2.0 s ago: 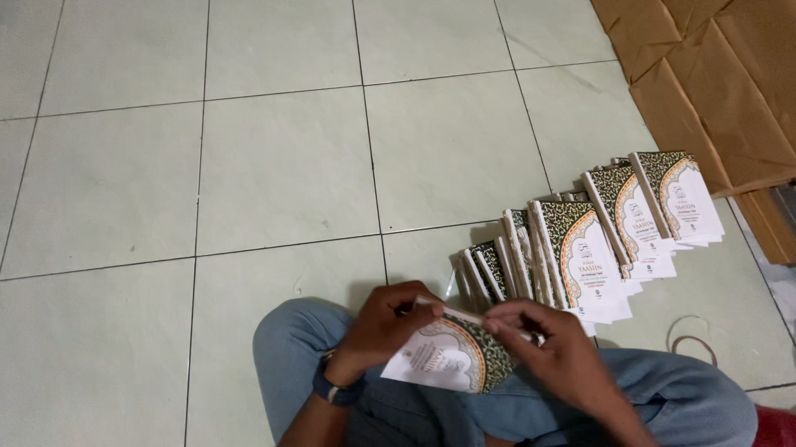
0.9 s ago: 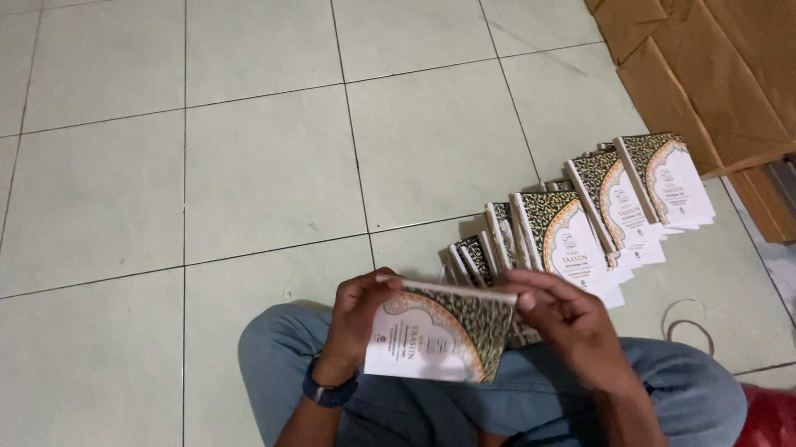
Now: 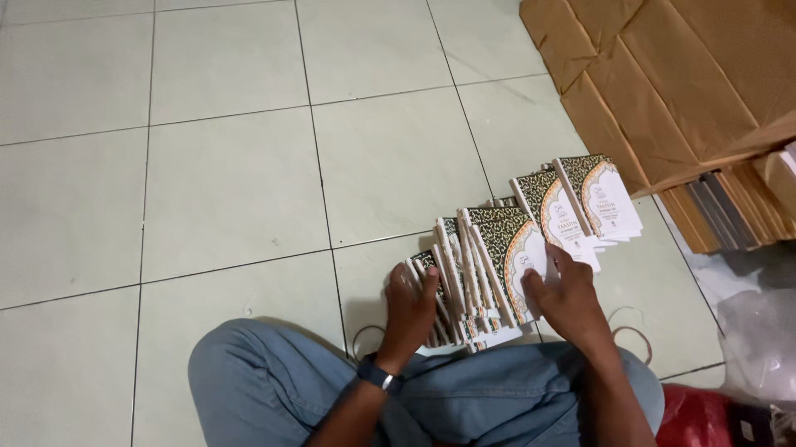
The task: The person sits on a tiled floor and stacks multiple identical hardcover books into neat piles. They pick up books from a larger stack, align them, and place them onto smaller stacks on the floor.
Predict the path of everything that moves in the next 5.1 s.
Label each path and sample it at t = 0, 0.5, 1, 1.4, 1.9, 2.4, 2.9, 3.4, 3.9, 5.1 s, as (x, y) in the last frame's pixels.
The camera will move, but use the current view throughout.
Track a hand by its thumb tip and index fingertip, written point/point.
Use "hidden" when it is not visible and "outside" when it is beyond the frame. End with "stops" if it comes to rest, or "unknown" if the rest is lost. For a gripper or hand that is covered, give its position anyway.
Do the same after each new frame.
white and green Yaasiin book: (510, 263) (511, 269) (506, 279) (485, 312) (372, 302) (321, 275) (323, 275) (323, 294) (329, 256) (331, 255)
bunch of white and green Yaasiin books: (488, 276) (493, 274) (493, 284) (471, 314) (353, 279) (306, 245) (307, 250) (313, 264) (320, 238) (331, 259)
left hand: (439, 273)/(403, 273) (511, 251)/(441, 236) (506, 281)/(449, 271) (480, 317)/(440, 281) (336, 329)/(316, 262) (293, 284)/(276, 221) (289, 274)/(270, 216) (302, 294)/(280, 230) (297, 262)/(283, 216) (461, 295)/(443, 299)
right hand: (530, 280)/(552, 259) (524, 284)/(546, 260) (524, 297)/(537, 266) (507, 314)/(527, 263) (366, 325)/(367, 285) (296, 296)/(333, 232) (301, 278)/(332, 233) (294, 286)/(318, 245) (310, 282)/(320, 255) (488, 307)/(514, 293)

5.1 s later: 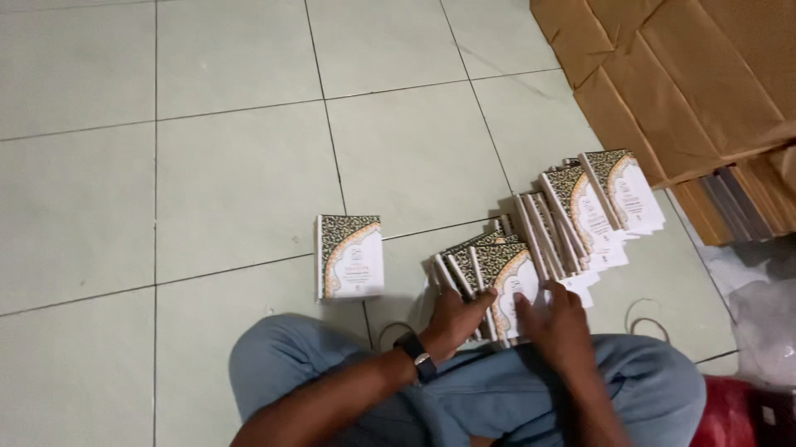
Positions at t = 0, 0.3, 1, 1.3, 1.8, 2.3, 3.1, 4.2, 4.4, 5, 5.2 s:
bunch of white and green Yaasiin books: (500, 288) (500, 290) (498, 291) (485, 306) (485, 241) (444, 207) (445, 208) (435, 212) (395, 229) (360, 242) (359, 245)
left hand: (494, 295)/(475, 300) (513, 300)/(474, 305) (505, 299)/(489, 293) (486, 317)/(460, 293) (467, 291)/(452, 227) (434, 238)/(414, 184) (433, 235)/(419, 193) (418, 255)/(419, 215) (389, 222)/(367, 229) (352, 232)/(341, 234) (352, 234)/(337, 244)
right hand: (520, 307)/(543, 292) (519, 308)/(545, 296) (514, 310)/(539, 304) (497, 326)/(523, 308) (478, 289)/(494, 298) (437, 235)/(466, 188) (446, 232)/(477, 181) (433, 215)/(438, 229) (421, 245)/(422, 256) (368, 259)/(379, 267) (368, 262)/(377, 271)

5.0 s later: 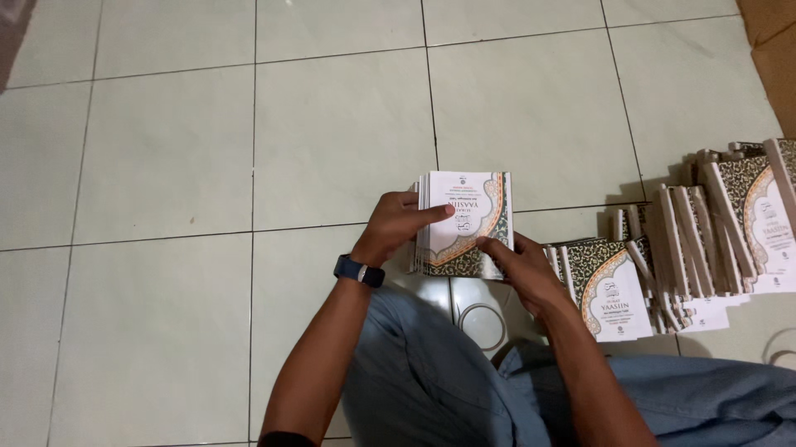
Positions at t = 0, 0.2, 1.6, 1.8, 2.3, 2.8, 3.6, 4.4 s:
bunch of white and green Yaasiin books: (464, 223) (461, 227) (444, 226) (451, 225) (441, 222) (445, 227) stops
left hand: (460, 215)/(441, 211) (458, 215)/(436, 222) (428, 150)/(437, 196) (417, 158)/(445, 203) (414, 169)/(451, 197) (385, 196)/(378, 163) (591, 299)/(550, 298) (612, 330)/(573, 294)
right hand: (474, 246)/(483, 255) (472, 248)/(479, 258) (488, 182)/(440, 215) (501, 188)/(450, 223) (484, 180)/(436, 210) (518, 208)/(499, 231) (597, 307)/(630, 295) (623, 305)/(632, 299)

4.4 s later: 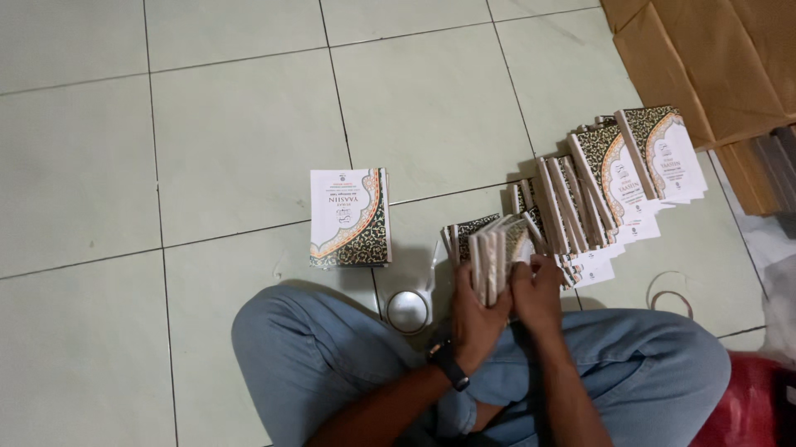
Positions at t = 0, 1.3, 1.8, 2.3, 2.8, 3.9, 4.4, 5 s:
bunch of white and green Yaasiin books: (500, 258) (463, 192) (496, 182) (355, 205) stops
left hand: (507, 291)/(475, 264) (452, 225)/(410, 182) (468, 218)/(439, 174) (343, 201)/(328, 200) (330, 203)/(324, 212) (287, 177)/(316, 185) (403, 278)/(384, 265) (406, 270)/(399, 257)
right hand: (523, 269)/(534, 263) (467, 226)/(482, 180) (500, 210)/(513, 185) (353, 199)/(373, 199) (355, 204)/(383, 201) (391, 179)/(365, 196) (392, 149)/(374, 169) (396, 160)/(382, 183)

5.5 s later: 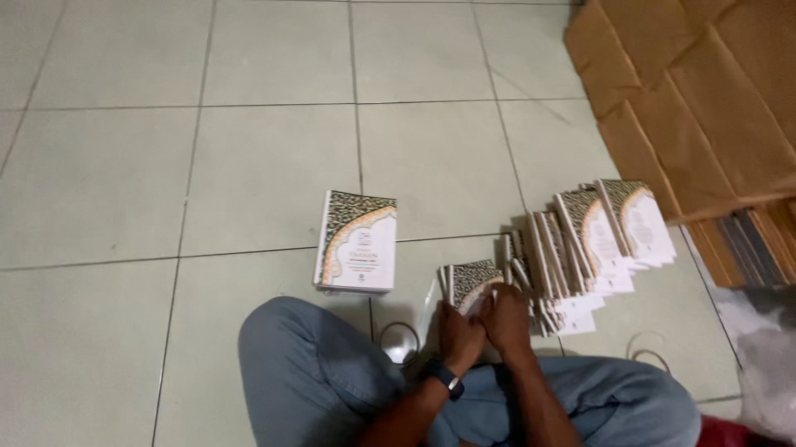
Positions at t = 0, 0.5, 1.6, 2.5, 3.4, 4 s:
left hand: (471, 324)/(456, 309) (495, 313)/(469, 311) (459, 322)/(441, 301) (438, 337)/(419, 314) (455, 318)/(442, 294) (444, 318)/(434, 300)
right hand: (489, 300)/(484, 297) (487, 309)/(490, 303) (469, 324)/(486, 285) (474, 322)/(478, 303) (479, 324)/(488, 293) (474, 324)/(490, 274)

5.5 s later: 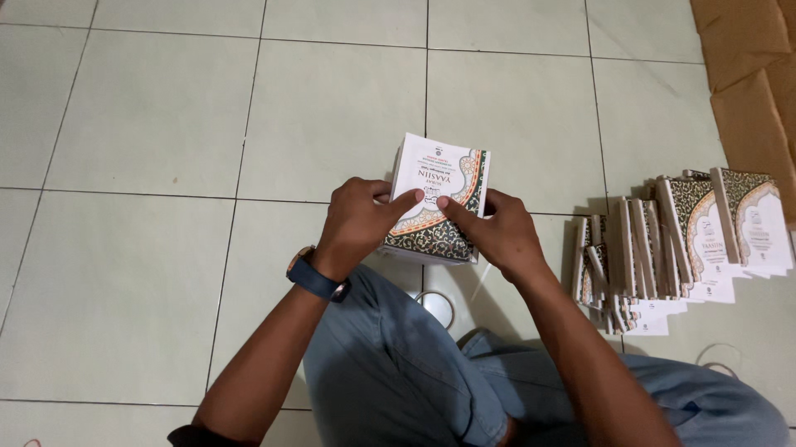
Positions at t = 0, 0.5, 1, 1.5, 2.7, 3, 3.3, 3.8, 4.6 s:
left hand: (421, 200)/(397, 209) (420, 203)/(393, 210) (422, 198)/(391, 193) (423, 200)/(402, 191) (402, 161)/(436, 193) (372, 176)/(394, 202) (297, 186)/(290, 176) (640, 276)/(626, 249) (729, 247)/(668, 249)
right hand: (432, 209)/(456, 221) (434, 211)/(459, 216) (429, 211)/(450, 220) (428, 210)/(452, 216) (445, 206)/(432, 215) (459, 228)/(459, 230) (642, 258)/(670, 241) (645, 285)/(701, 249) (649, 281)/(699, 248)

